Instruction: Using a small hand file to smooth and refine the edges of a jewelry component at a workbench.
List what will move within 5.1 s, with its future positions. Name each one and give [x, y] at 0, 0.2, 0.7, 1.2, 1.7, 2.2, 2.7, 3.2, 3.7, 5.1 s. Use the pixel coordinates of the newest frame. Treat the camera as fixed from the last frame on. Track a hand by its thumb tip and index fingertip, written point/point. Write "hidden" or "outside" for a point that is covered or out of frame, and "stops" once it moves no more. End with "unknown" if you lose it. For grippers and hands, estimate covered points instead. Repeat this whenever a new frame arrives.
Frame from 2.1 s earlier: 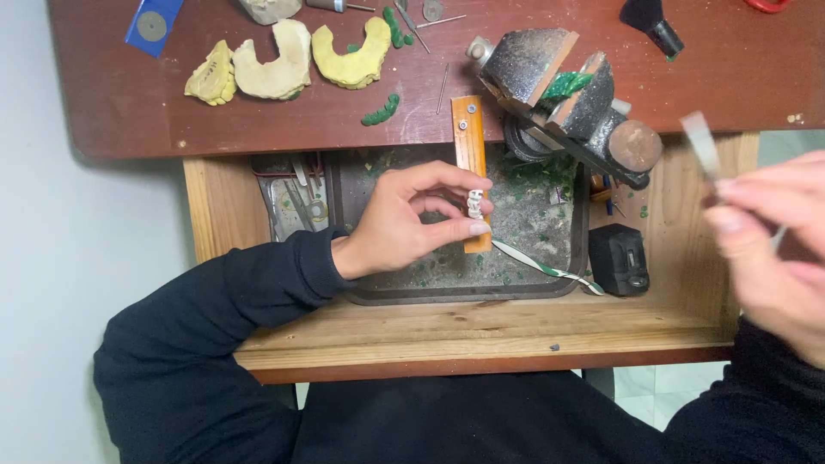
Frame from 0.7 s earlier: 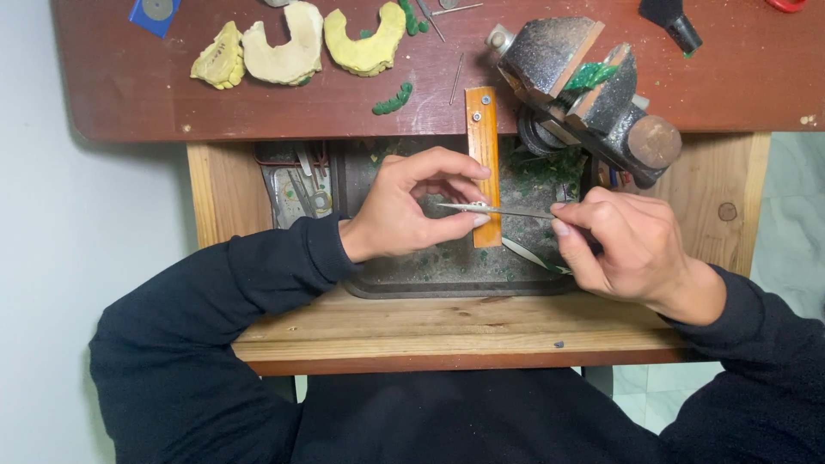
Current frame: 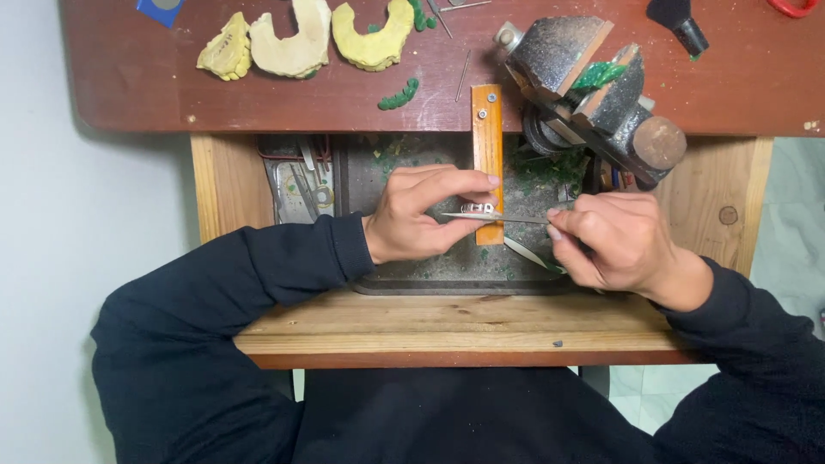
small metal hand file: [535, 220] [550, 219] [548, 224] [552, 220] [541, 217] [546, 214] [551, 215] [558, 214] stops
left hand: [491, 212]/[496, 182] [494, 218]/[492, 179] [495, 224]/[494, 175] stops
right hand: [553, 234]/[554, 225] [569, 226]/[572, 218] [567, 233]/[570, 225] [568, 228]/[579, 228] [560, 226]/[570, 222] [563, 223]/[573, 221] [566, 223]/[576, 219] [574, 220]/[585, 218] [574, 220]/[583, 218] [577, 225]/[589, 225]

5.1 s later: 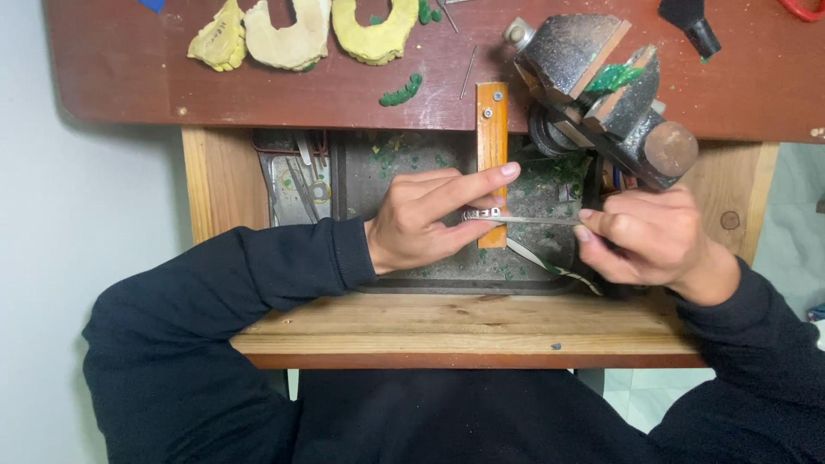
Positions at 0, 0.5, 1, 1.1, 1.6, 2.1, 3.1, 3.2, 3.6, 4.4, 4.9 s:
small metal hand file: [565, 222] [558, 218] [549, 216] [572, 218] [560, 217] [551, 214] [584, 208] [580, 215] [574, 220] [555, 221] [541, 219]
right hand: [581, 229]/[593, 228] [572, 226]/[585, 228] [561, 224]/[579, 229] [585, 222]/[597, 222] [570, 225]/[588, 229] [563, 221]/[580, 224] [599, 210]/[605, 204] [591, 219]/[599, 212] [587, 224]/[594, 219] [565, 228]/[575, 228] [552, 223]/[553, 219]

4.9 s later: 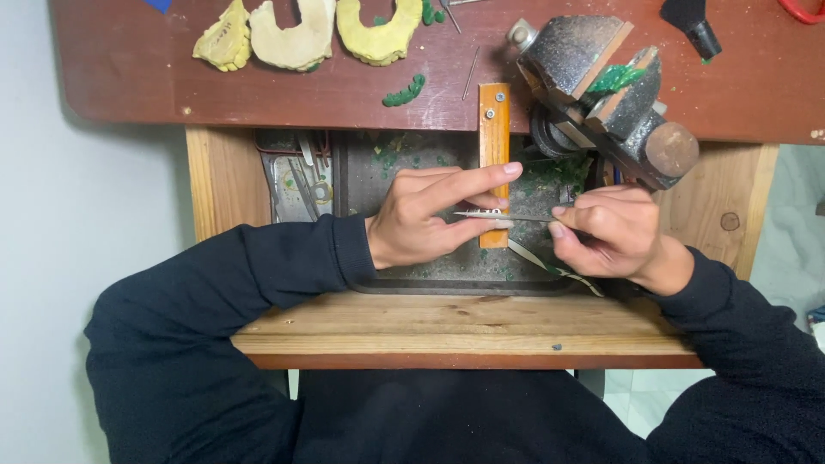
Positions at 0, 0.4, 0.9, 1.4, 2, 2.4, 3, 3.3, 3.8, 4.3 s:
small metal hand file: [543, 219] [554, 222] [550, 218] [605, 222] [588, 220] [573, 220] [580, 214] [576, 214] [563, 218] [557, 222]
left hand: [508, 220]/[518, 170] [508, 224]/[516, 171] [509, 228]/[515, 168] [502, 228]/[490, 211] [497, 223]/[503, 202] [497, 229]/[498, 200] [492, 224]/[490, 208] [487, 225]/[486, 195] [489, 224]/[488, 201] [491, 216]/[496, 205]
right hand: [554, 224]/[554, 219] [566, 225]/[566, 220] [561, 222]/[559, 218] [616, 218]/[618, 210] [599, 217]/[606, 209] [583, 227]/[589, 216] [591, 215]/[598, 211] [587, 217]/[593, 211] [573, 224]/[583, 219] [566, 229]/[569, 221]

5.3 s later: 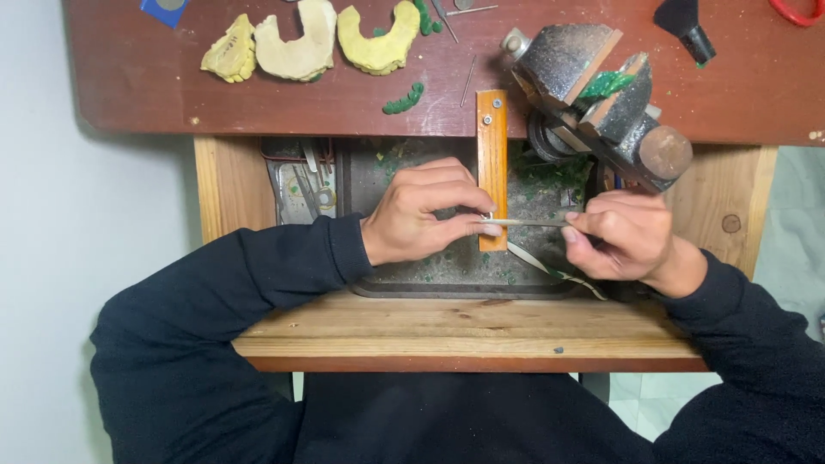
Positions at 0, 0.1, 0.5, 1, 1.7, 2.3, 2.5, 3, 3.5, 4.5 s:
small metal hand file: [559, 223] [542, 221] [557, 220] [547, 224] [583, 214] [571, 226] [554, 223] [549, 222] [570, 222] [570, 229]
right hand: [567, 229]/[571, 226] [552, 228]/[557, 223] [569, 225]/[583, 227] [560, 231]/[576, 233] [596, 219]/[609, 220] [586, 231]/[602, 236] [568, 228]/[582, 228] [564, 227]/[579, 232] [583, 226]/[601, 233] [580, 234]/[605, 248]

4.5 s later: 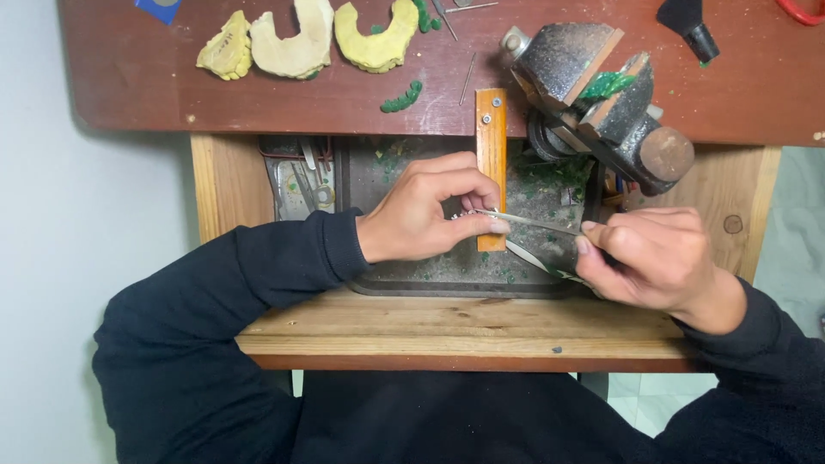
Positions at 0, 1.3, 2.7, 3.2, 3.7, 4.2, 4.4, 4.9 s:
small metal hand file: [570, 232] [565, 218] [555, 237] [564, 239] [559, 237] [549, 231] [549, 232] [559, 234]
right hand: [580, 237]/[605, 251] [580, 224]/[581, 218] [559, 244]/[575, 247] [569, 245]/[586, 251] [563, 250]/[577, 247] [555, 242]/[569, 242] [555, 242]/[569, 242] [564, 244]/[576, 244]

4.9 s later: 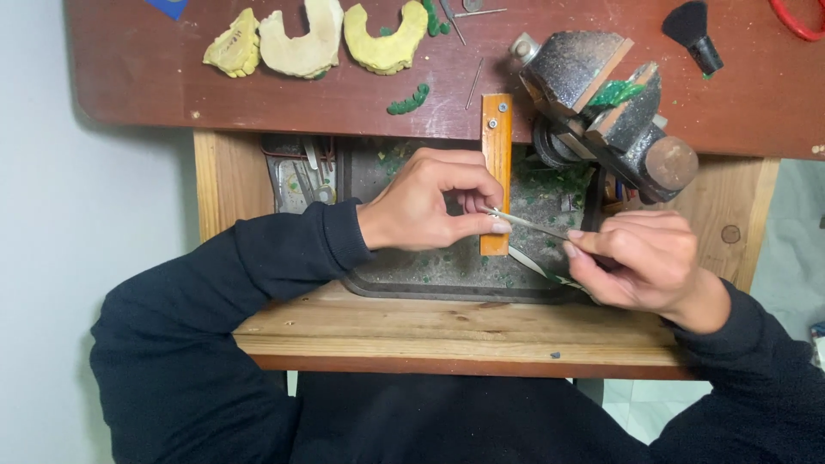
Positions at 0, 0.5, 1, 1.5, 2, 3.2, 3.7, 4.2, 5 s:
small metal hand file: [562, 237] [562, 240] [559, 240] [551, 233] [565, 237] [549, 234] [610, 224] [579, 238] [552, 233]
left hand: [510, 227]/[496, 213] [508, 227]/[495, 213] [508, 224]/[494, 210] [509, 226]/[496, 212] [506, 225]/[492, 211] [504, 226]/[502, 208] [500, 221]/[514, 199] [503, 231]/[500, 215] [496, 224]/[502, 211]
right hand: [566, 248]/[578, 248] [568, 254]/[582, 251] [562, 248]/[572, 243] [555, 245]/[567, 243] [569, 244]/[583, 247] [551, 236]/[552, 235] [615, 226]/[632, 223] [584, 238]/[595, 231] [561, 238]/[572, 231]

